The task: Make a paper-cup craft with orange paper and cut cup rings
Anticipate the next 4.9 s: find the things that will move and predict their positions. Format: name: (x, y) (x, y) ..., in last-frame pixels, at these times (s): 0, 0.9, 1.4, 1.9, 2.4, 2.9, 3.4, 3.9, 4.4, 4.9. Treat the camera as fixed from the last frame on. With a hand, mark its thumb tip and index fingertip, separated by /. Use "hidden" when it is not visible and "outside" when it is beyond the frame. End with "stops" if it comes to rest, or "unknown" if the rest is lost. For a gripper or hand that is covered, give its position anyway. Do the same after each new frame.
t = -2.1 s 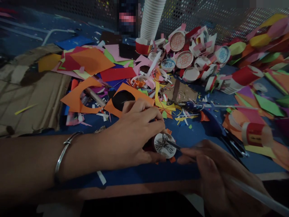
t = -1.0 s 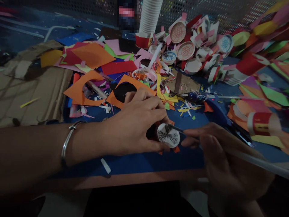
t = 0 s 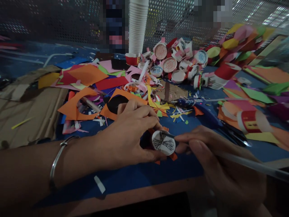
clear pen with black ink: (225, 156) (228, 161) (227, 161) (226, 159) (226, 161) (222, 167) (225, 170) (224, 175) (226, 170) (224, 172)
right hand: (188, 142)/(176, 141) (193, 147)/(178, 148) (192, 145)/(177, 146) (191, 143)/(178, 144) (191, 145)/(178, 145) (186, 152)/(173, 154) (186, 152)/(173, 153) (185, 160)/(173, 160) (187, 155)/(174, 155) (186, 154)/(174, 155)

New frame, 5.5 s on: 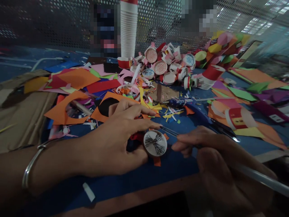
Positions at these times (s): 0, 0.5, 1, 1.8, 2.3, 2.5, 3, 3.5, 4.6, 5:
clear pen with black ink: (225, 162) (216, 154) (214, 156) (212, 161) (211, 163) (210, 164) (209, 163) (205, 165) stops
left hand: (148, 150)/(161, 134) (147, 159)/(161, 139) (147, 158)/(157, 139) (150, 159)/(158, 140) (150, 161)/(158, 140) (150, 160)/(158, 140) (150, 161)/(158, 141) (151, 161)/(157, 141) stops
right hand: (190, 151)/(182, 141) (183, 143)/(173, 144) (179, 144)/(171, 147) (181, 145)/(170, 149) (180, 148)/(168, 148) (180, 147)/(169, 149) (178, 147)/(168, 150) (173, 153)/(161, 150) (173, 154)/(163, 155) (172, 153)/(162, 152)

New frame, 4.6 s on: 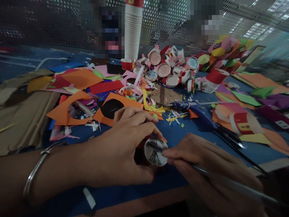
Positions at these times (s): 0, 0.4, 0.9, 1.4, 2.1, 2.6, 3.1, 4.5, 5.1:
clear pen with black ink: (214, 178) (215, 176) (222, 175) (222, 177) (223, 185) (227, 187) (223, 188) (219, 186) (222, 184)
right hand: (178, 160)/(169, 161) (178, 159)/(167, 158) (186, 154)/(174, 153) (190, 156)/(175, 155) (191, 160)/(177, 165) (193, 161)/(181, 169) (189, 164)/(178, 170) (188, 162)/(174, 166) (187, 160)/(176, 167)

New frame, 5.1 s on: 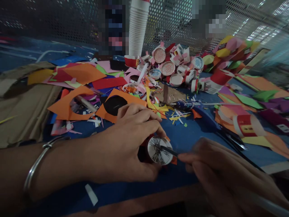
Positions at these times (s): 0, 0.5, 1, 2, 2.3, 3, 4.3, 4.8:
clear pen with black ink: (229, 184) hidden hidden hidden (217, 181) (213, 177) (217, 185) (212, 182)

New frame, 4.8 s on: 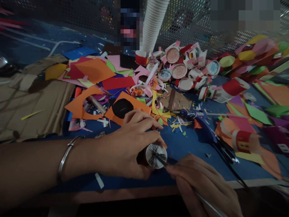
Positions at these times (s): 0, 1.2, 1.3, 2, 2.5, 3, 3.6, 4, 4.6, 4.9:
clear pen with black ink: (193, 190) (199, 192) (199, 191) (202, 193) (203, 196) (202, 192) (203, 193) (203, 194) (200, 194) (197, 193)
right hand: (180, 169)/(168, 171) (185, 172)/(173, 171) (184, 170)/(173, 170) (188, 172)/(177, 174) (187, 176)/(176, 175) (187, 171)/(174, 171) (187, 172)/(175, 171) (185, 170)/(173, 169) (186, 173)/(172, 172) (180, 171)/(169, 170)

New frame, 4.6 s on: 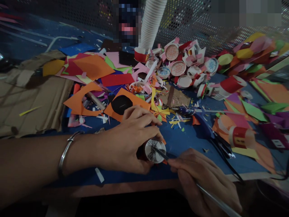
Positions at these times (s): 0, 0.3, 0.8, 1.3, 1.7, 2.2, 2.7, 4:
paper-cup craft with orange tabs and inked base: (155, 151) (155, 150) (155, 151) (155, 151) (155, 150) (155, 150) (156, 147) (186, 139)
clear pen with black ink: (197, 185) (194, 184) (201, 189) (203, 189) (206, 188) (204, 188) (228, 183) (217, 154)
left hand: (151, 161)/(162, 145) (150, 161)/(163, 145) (151, 162)/(163, 145) (154, 163)/(162, 145) (153, 163)/(163, 145) (153, 162)/(163, 145) (153, 158)/(164, 141) (199, 149)/(182, 134)
right hand: (184, 166)/(170, 165) (178, 165)/(167, 163) (186, 166)/(173, 169) (187, 166)/(174, 169) (189, 167)/(176, 168) (186, 167)/(175, 170) (201, 158)/(192, 153) (190, 143)/(196, 135)

